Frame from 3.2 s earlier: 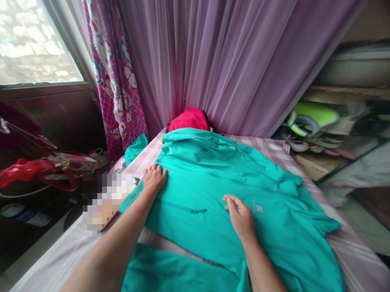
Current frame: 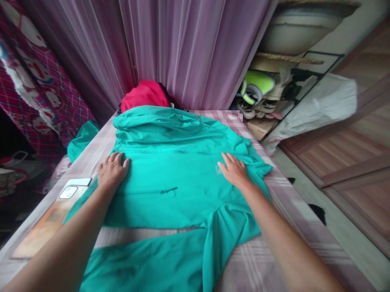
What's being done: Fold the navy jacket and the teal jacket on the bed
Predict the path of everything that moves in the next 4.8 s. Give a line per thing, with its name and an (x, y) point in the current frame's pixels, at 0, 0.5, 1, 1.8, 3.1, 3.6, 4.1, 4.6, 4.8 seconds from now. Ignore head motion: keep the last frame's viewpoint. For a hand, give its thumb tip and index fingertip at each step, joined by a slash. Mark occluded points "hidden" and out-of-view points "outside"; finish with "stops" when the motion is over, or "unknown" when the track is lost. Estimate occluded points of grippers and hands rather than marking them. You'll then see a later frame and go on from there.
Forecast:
teal jacket: (183, 180) (183, 180) (183, 180) (183, 180) (183, 180) (183, 173) stops
left hand: (129, 158)/(123, 153) (140, 162)/(133, 156) (160, 190)/(156, 175) (134, 183)/(133, 177) (147, 191)/(146, 192) (166, 192)/(165, 190) (155, 191)/(153, 193) (146, 189)/(144, 194) (145, 190)/(144, 193)
right hand: (218, 163)/(218, 155) (210, 172)/(211, 163) (212, 173)/(212, 164) (183, 170)/(179, 170) (179, 189)/(178, 190) (168, 187)/(168, 189) (171, 191)/(171, 192) stops

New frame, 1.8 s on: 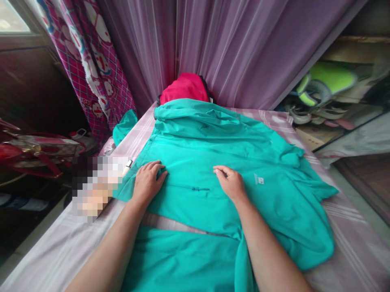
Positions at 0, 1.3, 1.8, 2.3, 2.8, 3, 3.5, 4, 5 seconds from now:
left hand: (166, 172)/(165, 167) (178, 183)/(176, 184) (197, 189)/(195, 186) (186, 184)/(184, 187) (179, 181)/(175, 185) (178, 182)/(176, 184) (177, 183)/(176, 184) (174, 181)/(177, 170) (174, 180)/(175, 167)
right hand: (216, 169)/(211, 169) (209, 188)/(209, 189) (200, 184)/(199, 186) (201, 188)/(202, 190) (202, 188)/(203, 190) (202, 188)/(203, 190) (182, 190)/(180, 181) (190, 187)/(188, 188) (236, 191)/(233, 190)

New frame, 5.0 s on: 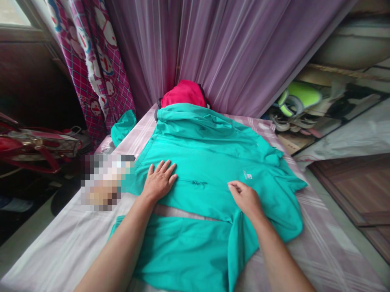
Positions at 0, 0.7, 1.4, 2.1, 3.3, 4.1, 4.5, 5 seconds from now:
left hand: (175, 176)/(175, 164) (166, 172)/(161, 161) (163, 171)/(159, 160) (163, 172)/(159, 161) (164, 172)/(159, 160) (164, 171)/(159, 160) (163, 171)/(159, 160) (194, 171)/(197, 161)
right hand: (230, 185)/(226, 185) (254, 192)/(258, 182) (270, 182)/(273, 177) (263, 173)/(268, 172) (240, 176)/(242, 167) (286, 174)/(290, 175) (251, 173)/(250, 165) (234, 181)/(231, 175)

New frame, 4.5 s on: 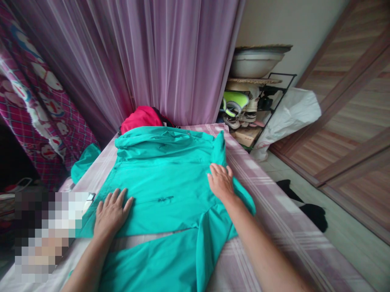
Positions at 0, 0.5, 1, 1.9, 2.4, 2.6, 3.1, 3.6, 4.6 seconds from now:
teal jacket: (174, 188) (168, 190) (166, 184) (166, 182) (166, 182) (166, 183) (165, 184) (165, 185) (172, 178)
left hand: (130, 199)/(125, 189) (160, 189)/(162, 178) (203, 187)/(210, 178) (205, 189)/(213, 180) (204, 188)/(212, 179) (204, 188)/(212, 180) (205, 186)/(211, 177) (203, 185)/(208, 177) (197, 177)/(198, 172)
right hand: (210, 174)/(209, 167) (199, 187)/(196, 181) (204, 168)/(209, 171) (210, 168)/(214, 169) (211, 167)/(215, 168) (211, 167)/(215, 168) (210, 168)/(214, 169) (210, 167)/(213, 168) (247, 155)/(254, 149)

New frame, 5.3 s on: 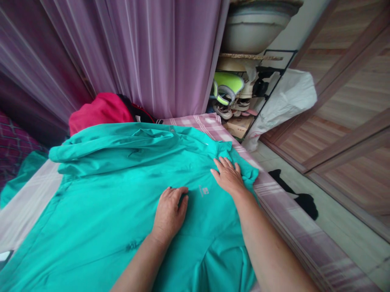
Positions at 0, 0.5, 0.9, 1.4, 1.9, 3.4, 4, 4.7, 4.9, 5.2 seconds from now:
teal jacket: (146, 204) (146, 204) (146, 204) (146, 204) (146, 204) (146, 204) (157, 217) (150, 239) stops
left hand: (186, 197)/(189, 192) (190, 199)/(192, 193) (194, 202)/(193, 186) (186, 203)/(186, 187) (91, 254)/(91, 229) (64, 244)/(66, 237) (52, 222)/(40, 226) (80, 223)/(80, 207) (88, 222)/(85, 206) (86, 223)/(82, 209)
right hand: (213, 169)/(214, 160) (201, 173)/(202, 163) (201, 173)/(201, 162) (200, 194)/(201, 179) (212, 198)/(212, 186) (217, 196)/(215, 182) (215, 197)/(213, 183) (201, 198)/(201, 181) (207, 195)/(206, 180) (218, 192)/(218, 178)

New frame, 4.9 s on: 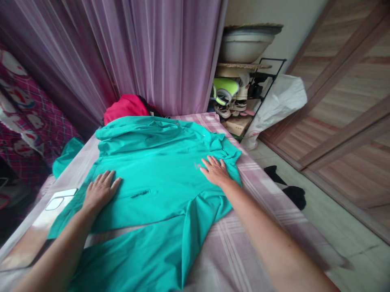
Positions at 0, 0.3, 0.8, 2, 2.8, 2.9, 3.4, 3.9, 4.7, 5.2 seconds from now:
teal jacket: (158, 182) (158, 182) (158, 182) (158, 182) (158, 182) (158, 182) (156, 203) (153, 209) (167, 163) (166, 170)
left hand: (118, 180)/(115, 172) (118, 179)/(114, 172) (119, 193)/(119, 182) (121, 193)/(120, 184) (117, 197)/(121, 189) (118, 200)/(120, 190) (104, 237)/(107, 236) (100, 235)/(101, 232) unknown
right hand: (201, 168)/(202, 160) (210, 168)/(211, 159) (211, 172)/(212, 164) (193, 179)/(191, 173) (200, 181)/(197, 177) (206, 182)/(204, 177) (219, 183)/(215, 178) (214, 188)/(210, 182) (201, 162)/(201, 155) (164, 192)/(164, 176)

